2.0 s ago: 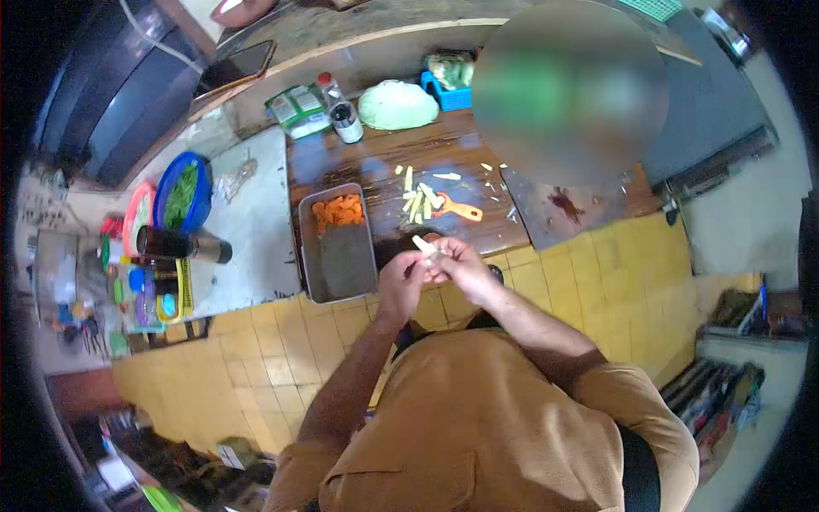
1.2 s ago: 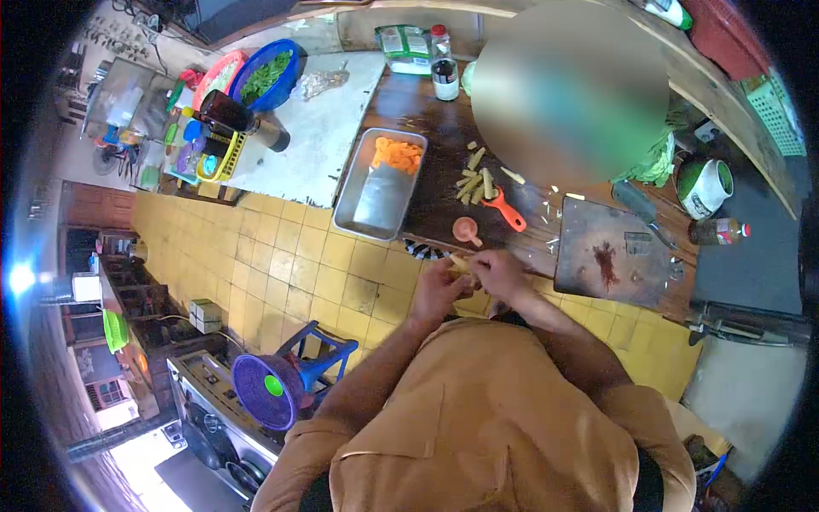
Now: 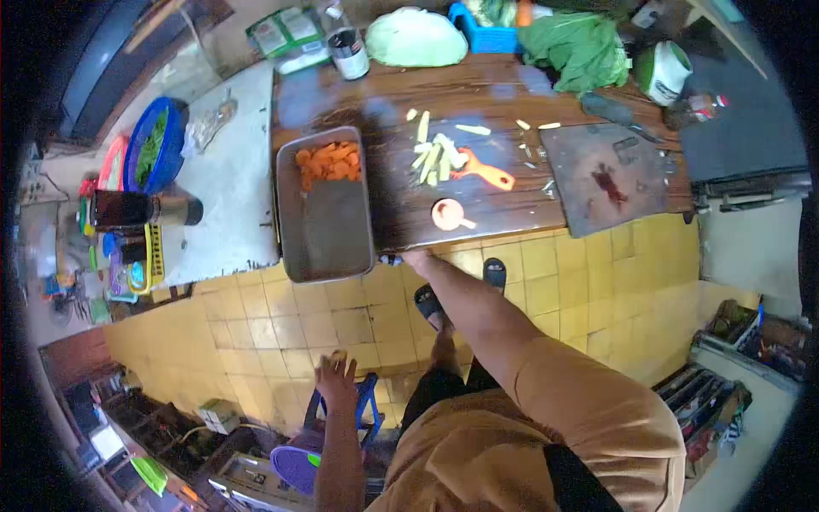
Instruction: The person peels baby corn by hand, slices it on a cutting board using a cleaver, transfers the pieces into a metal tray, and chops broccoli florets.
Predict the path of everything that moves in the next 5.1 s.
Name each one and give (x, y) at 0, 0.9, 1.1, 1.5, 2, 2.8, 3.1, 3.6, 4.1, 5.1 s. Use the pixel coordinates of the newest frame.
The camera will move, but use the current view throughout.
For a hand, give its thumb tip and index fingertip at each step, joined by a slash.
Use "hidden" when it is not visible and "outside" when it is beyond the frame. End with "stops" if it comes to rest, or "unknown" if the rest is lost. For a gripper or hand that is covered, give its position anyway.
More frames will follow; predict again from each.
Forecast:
dark cutting board: (604, 177) (629, 167) (653, 158) (666, 152) stops
steel cleaver: (610, 110) (610, 110) (610, 110) (610, 110) (618, 136) (593, 152) (591, 150) (589, 150) (589, 162) (610, 169)
long baby corn: hidden (585, 197) (598, 175) (602, 172) (597, 172) (595, 176) (596, 178) (598, 179) (596, 183) hidden
left hand: (323, 360)/(327, 352) (585, 212)/(579, 189) (595, 189)/(586, 174) (599, 192)/(600, 178) (598, 194)/(599, 180) (595, 196)/(595, 186) (597, 195)/(595, 195) (598, 192)/(596, 192) (596, 191)/(593, 192) (471, 146)/(448, 140)
right hand: (406, 232)/(397, 226) (635, 177)/(634, 181) (659, 147)/(659, 134) (637, 142)/(633, 121) (644, 173)/(645, 164) (621, 193)/(622, 183) (619, 196)/(620, 186) (623, 200)/(617, 188) (622, 204)/(619, 195) (630, 208)/(629, 196)

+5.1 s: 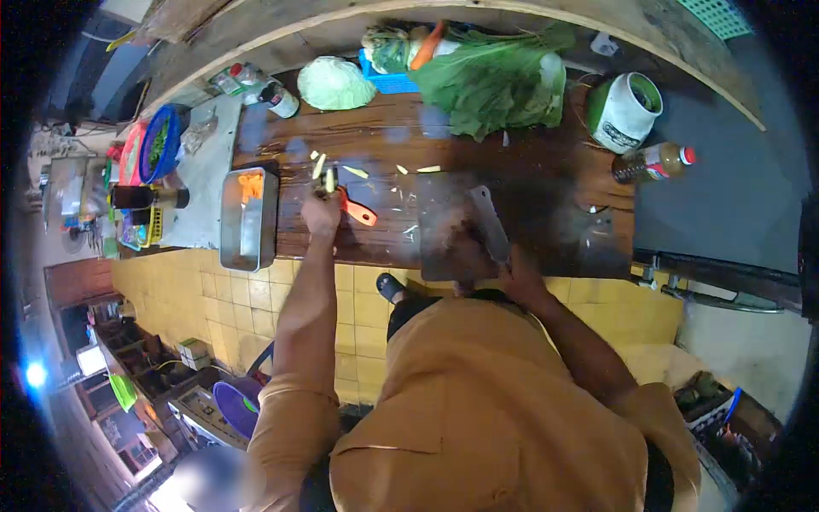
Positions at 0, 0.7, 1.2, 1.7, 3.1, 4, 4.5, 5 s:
steel cleaver: (489, 221) (471, 213) (464, 209) (460, 210) (483, 230) (470, 213) (481, 224) (493, 220)
peeled baby corn: (330, 180) (462, 228) (460, 230) (459, 233) hidden hidden hidden hidden
thin baby corn: (429, 169) (429, 169) (429, 169) (429, 169) (435, 167) (459, 227) hidden hidden
left hand: (337, 191)/(321, 184) (459, 244)/(461, 238) (455, 248)/(460, 241) (452, 247)/(455, 246) (428, 173)/(429, 165) (455, 237)/(450, 232) (414, 207)/(408, 204) (402, 168)/(396, 160)
right hand: (502, 266)/(506, 253) (486, 264)/(492, 251) (482, 261)/(487, 246) (478, 262)/(484, 249) (497, 273)/(505, 262) (483, 263)/(490, 253) (497, 275)/(503, 260) (506, 260)/(512, 241)

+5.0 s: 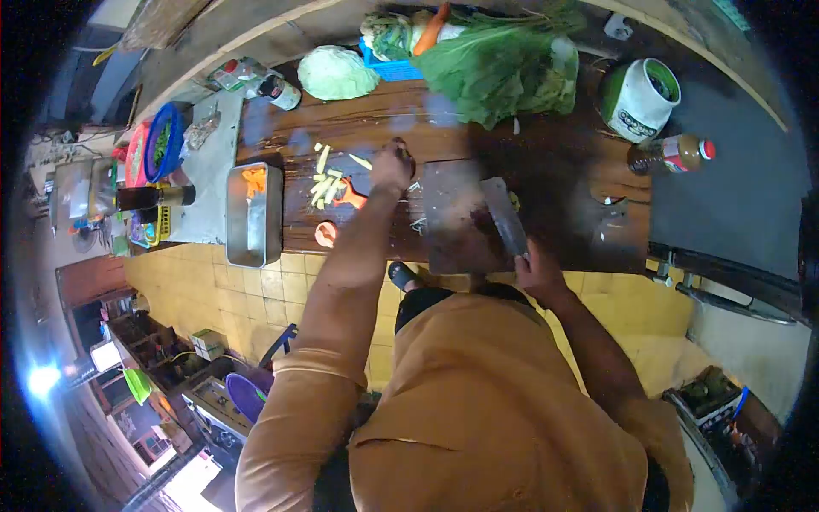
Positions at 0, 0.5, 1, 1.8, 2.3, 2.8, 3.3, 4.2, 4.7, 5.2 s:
steel cleaver: (503, 214) (489, 216) (484, 219) (492, 213) (477, 214) (473, 222) (469, 236) (492, 227) (477, 220) (473, 225)
small baby corn tip: (401, 147) (475, 219) hidden hidden hidden hidden hidden hidden hidden hidden
tapered baby corn: (361, 161) (361, 161) (361, 161) (469, 208) (464, 217) hidden hidden hidden hidden hidden
thick baby corn: (322, 159) (322, 159) (322, 159) (322, 159) (322, 159) (322, 159) (322, 159) (465, 210) (463, 218) hidden
left hand: (408, 159)/(401, 151) (468, 231)/(467, 226) (463, 226)/(462, 222) (462, 226)/(463, 222) (458, 237)/(460, 231) (458, 231)/(456, 232) (391, 200)/(393, 194) (459, 231)/(457, 221) (458, 234)/(458, 229) (456, 234)/(456, 232)
right hand: (517, 255)/(524, 235) (506, 263)/(514, 249) (504, 270)/(511, 252) (506, 263)/(515, 243) (495, 267)/(500, 254) (494, 274)/(499, 262) (495, 279)/(497, 260) (506, 269)/(513, 256) (494, 271)/(501, 262) (493, 272)/(499, 262)

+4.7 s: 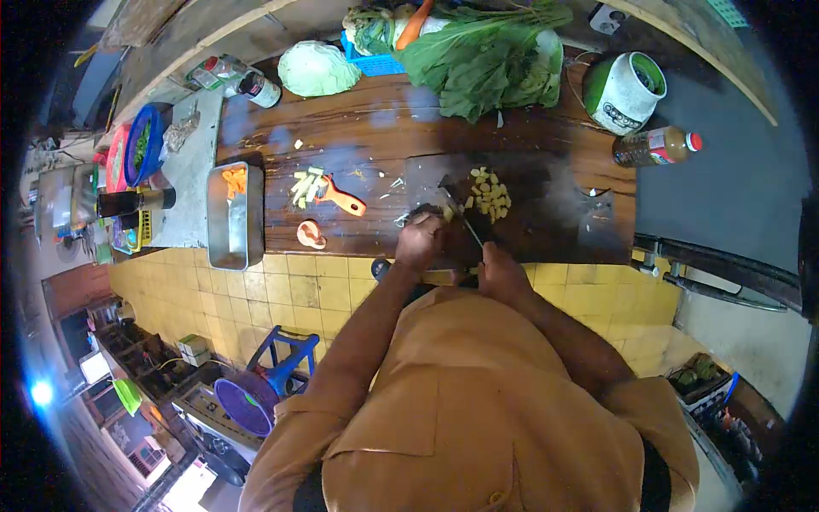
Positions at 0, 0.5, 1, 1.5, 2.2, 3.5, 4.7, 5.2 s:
steel cleaver: (462, 215) (457, 220) (473, 216) (483, 220) (472, 220) (494, 212) (473, 213) (470, 217)
short baby corn stub: (298, 145) (298, 145) (298, 145) (295, 145) (452, 213) hidden hidden hidden
left hand: (443, 229)/(443, 224) (441, 229)/(441, 228) (444, 221)/(446, 219) (294, 150)/(287, 141) (443, 224)/(444, 218) (303, 175)/(304, 163) (455, 230)/(455, 219) (452, 230)/(450, 223)
right hand: (480, 266)/(487, 257) (480, 267)/(485, 256) (489, 271)/(497, 257) (499, 262)/(505, 252) (489, 267)/(494, 252) (507, 264)/(512, 250) (485, 264)/(490, 252) (482, 268)/(489, 253)

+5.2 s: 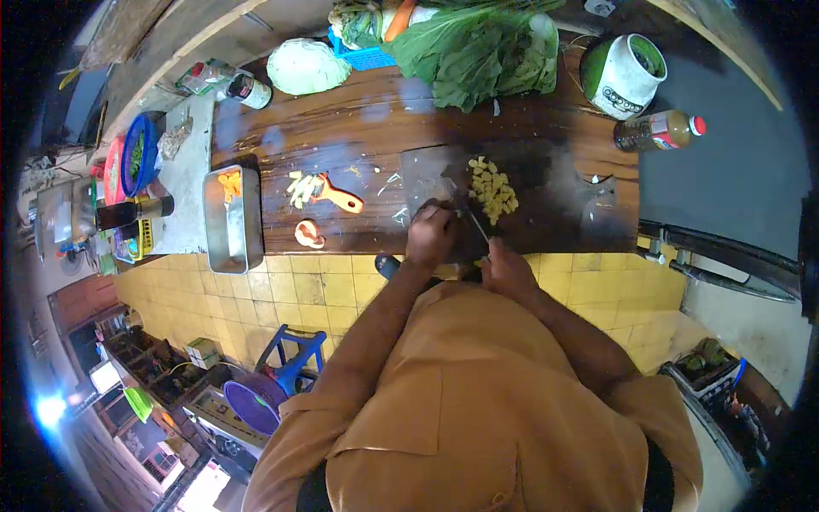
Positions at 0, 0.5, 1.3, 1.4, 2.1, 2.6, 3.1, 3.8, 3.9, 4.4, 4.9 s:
steel cleaver: (470, 210) (452, 224) (476, 201) (475, 205) (474, 214) (460, 219) (500, 201) (469, 211) (472, 207) (493, 206) (491, 206)
peeled baby corn: hidden hidden hidden hidden hidden hidden (319, 158) (443, 203) hidden hidden hidden
peeled baby corn: hidden hidden hidden hidden hidden hidden hidden hidden hidden (302, 184) (418, 189)
left hand: (451, 223)/(449, 216) (314, 180)/(304, 169) (445, 216)/(439, 212) (450, 213)/(445, 211) (445, 211)/(445, 207) (303, 187)/(299, 186) (321, 166)/(318, 167) (440, 213)/(439, 209) (444, 218)/(447, 211) (293, 188)/(289, 180) (408, 202)/(405, 193)
right hand: (483, 261)/(490, 246) (481, 271)/(485, 257) (490, 254)/(497, 242) (487, 252)/(494, 239) (480, 251)/(487, 238) (480, 263)/(487, 248) (506, 253)/(514, 240) (483, 256)/(490, 242) (488, 256)/(494, 237) (505, 255)/(510, 244) (500, 259)/(507, 243)

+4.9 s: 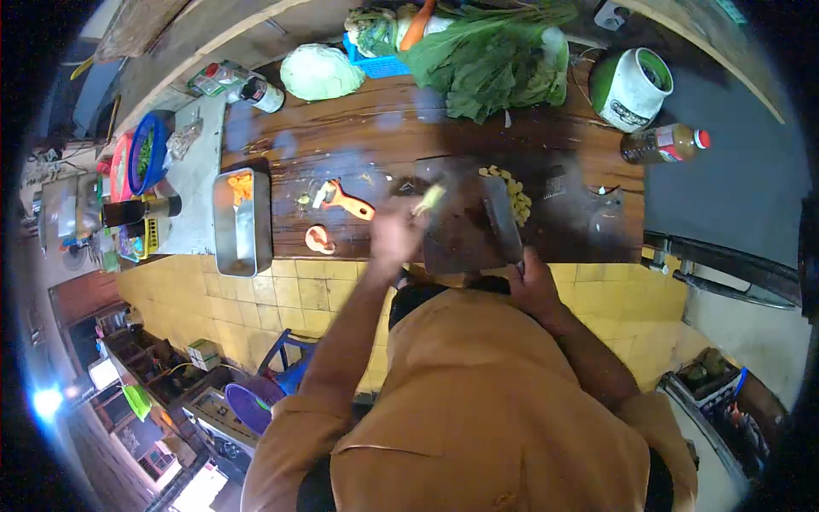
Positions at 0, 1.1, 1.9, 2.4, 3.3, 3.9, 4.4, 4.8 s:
steel cleaver: (502, 216) (472, 221) (462, 232) (510, 211) (478, 221) (470, 228) (459, 234) (510, 210)
peeled baby corn: (431, 198) (454, 215) hidden hidden hidden hidden hidden hidden
peeled baby corn: (320, 197) (320, 197) (320, 197) (305, 183) (455, 210) hidden hidden hidden
left hand: (422, 211)/(419, 202) (452, 235)/(453, 227) (346, 217)/(344, 212) (309, 195)/(298, 188) (447, 227)/(453, 222) (447, 225)/(450, 222) (361, 214)/(360, 203) (306, 204)/(300, 202)
right hand: (510, 269)/(517, 253) (490, 268)/(494, 256) (485, 279)/(489, 265) (518, 258)/(526, 246) (493, 268)/(498, 257) (487, 274)/(495, 259) (486, 276)/(489, 262) (525, 254)/(531, 239)

